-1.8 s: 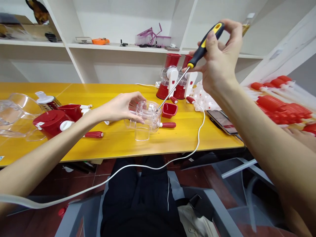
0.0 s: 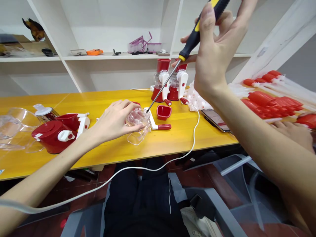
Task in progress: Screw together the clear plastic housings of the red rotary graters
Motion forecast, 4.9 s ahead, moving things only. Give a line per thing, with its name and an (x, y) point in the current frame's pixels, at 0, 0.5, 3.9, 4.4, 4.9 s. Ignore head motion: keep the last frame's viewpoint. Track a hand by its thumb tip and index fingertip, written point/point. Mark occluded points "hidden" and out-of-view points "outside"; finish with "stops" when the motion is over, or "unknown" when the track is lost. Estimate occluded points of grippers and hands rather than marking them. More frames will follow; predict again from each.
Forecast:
black and yellow screwdriver: (190, 46) (167, 45) hidden (147, 47) (170, 36)
small clear plastic plate: (140, 117) (135, 120) stops
left hand: (143, 127)/(141, 110) (140, 132)/(140, 114) stops
right hand: (209, 8)/outside outside/(169, 19) unknown

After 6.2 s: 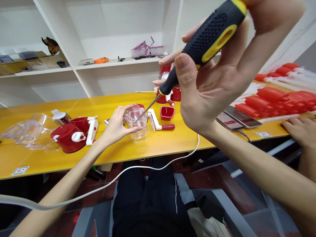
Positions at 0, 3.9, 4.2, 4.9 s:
left hand: (142, 128)/(136, 107) (135, 119)/(129, 111) (135, 119)/(129, 108) (135, 120)/(131, 106)

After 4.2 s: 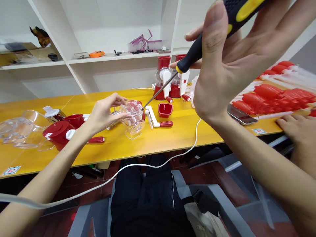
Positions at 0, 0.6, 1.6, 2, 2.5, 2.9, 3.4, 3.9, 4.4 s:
black and yellow screwdriver: (194, 57) (193, 56) (194, 73) (195, 79) (182, 80) (178, 77) (177, 80) (198, 81) (166, 100)
small clear plastic plate: (134, 110) (134, 110) (132, 110) (132, 112) (133, 112) (132, 109) (127, 104) (127, 99) (130, 97)
left hand: (132, 116)/(126, 104) (132, 117)/(127, 103) (131, 116)/(126, 103) (132, 116)/(127, 103) (124, 116)/(131, 104) (123, 110)/(130, 104) (122, 107)/(131, 102) (120, 101)/(127, 91) (125, 99)/(129, 88)

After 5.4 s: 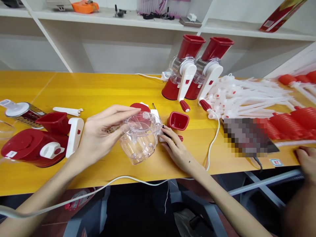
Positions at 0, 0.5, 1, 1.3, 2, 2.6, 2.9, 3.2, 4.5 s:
small clear plastic plate: (146, 123) (162, 126) (172, 122) (183, 118) (203, 113) (193, 118) (192, 116) (189, 116) (194, 110)
left hand: (132, 124)/(143, 111) (141, 125)/(157, 112) (153, 116)/(173, 109) (161, 111)/(177, 99) (196, 108)/(187, 116) (184, 117)/(183, 116) (181, 116)/(181, 116) (176, 114)/(179, 114) (186, 126)/(183, 118)
right hand: (164, 146)/(158, 136) (166, 145)/(165, 134) (184, 123)/(164, 131) (193, 121)/(175, 126) (210, 117)/(194, 121) (201, 122)/(195, 121) (197, 123)/(192, 121) (194, 122)/(191, 121) (199, 116)/(198, 115)

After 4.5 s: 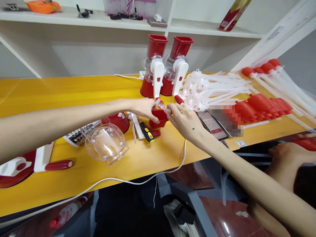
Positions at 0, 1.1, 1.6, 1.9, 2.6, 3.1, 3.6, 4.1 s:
clear plastic grater housing: (107, 142) (107, 142) (107, 142) (107, 142) (107, 142) (107, 142) (113, 140) (109, 143)
small clear plastic plate: (162, 107) (162, 105) (173, 118) (170, 121) (168, 126) stops
left hand: (159, 122)/(157, 115) (157, 120)/(160, 108) (149, 129)/(158, 109) (151, 129)/(157, 109) (75, 129)/(65, 110) (111, 170)/(86, 151) (116, 160)/(112, 142) (96, 163)/(95, 145)
right hand: (168, 112)/(170, 111) (165, 112)/(166, 109) (174, 128)/(179, 124) (169, 130)/(174, 126) (165, 133)/(170, 130) (165, 134)/(171, 128) (142, 155)/(144, 145) (126, 163)/(129, 141)

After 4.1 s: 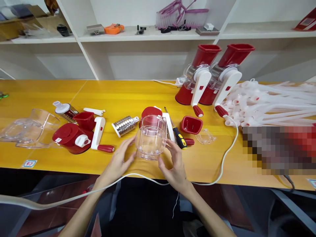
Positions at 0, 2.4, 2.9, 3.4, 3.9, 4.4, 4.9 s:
clear plastic grater housing: (151, 138) (149, 146) (149, 146) (149, 145) (151, 153) (105, 72) (94, 88)
metal grater drum with white cap: (125, 126) (89, 92) (89, 89) (89, 87) (86, 88) stops
left hand: (135, 152)/(136, 137) (96, 87)/(89, 86) unknown
right hand: (160, 159)/(167, 140) (151, 160)/(156, 137) (149, 161)/(156, 137) (150, 162)/(161, 135) (147, 169)/(165, 136) (103, 96)/(125, 67) (91, 96)/(101, 89)

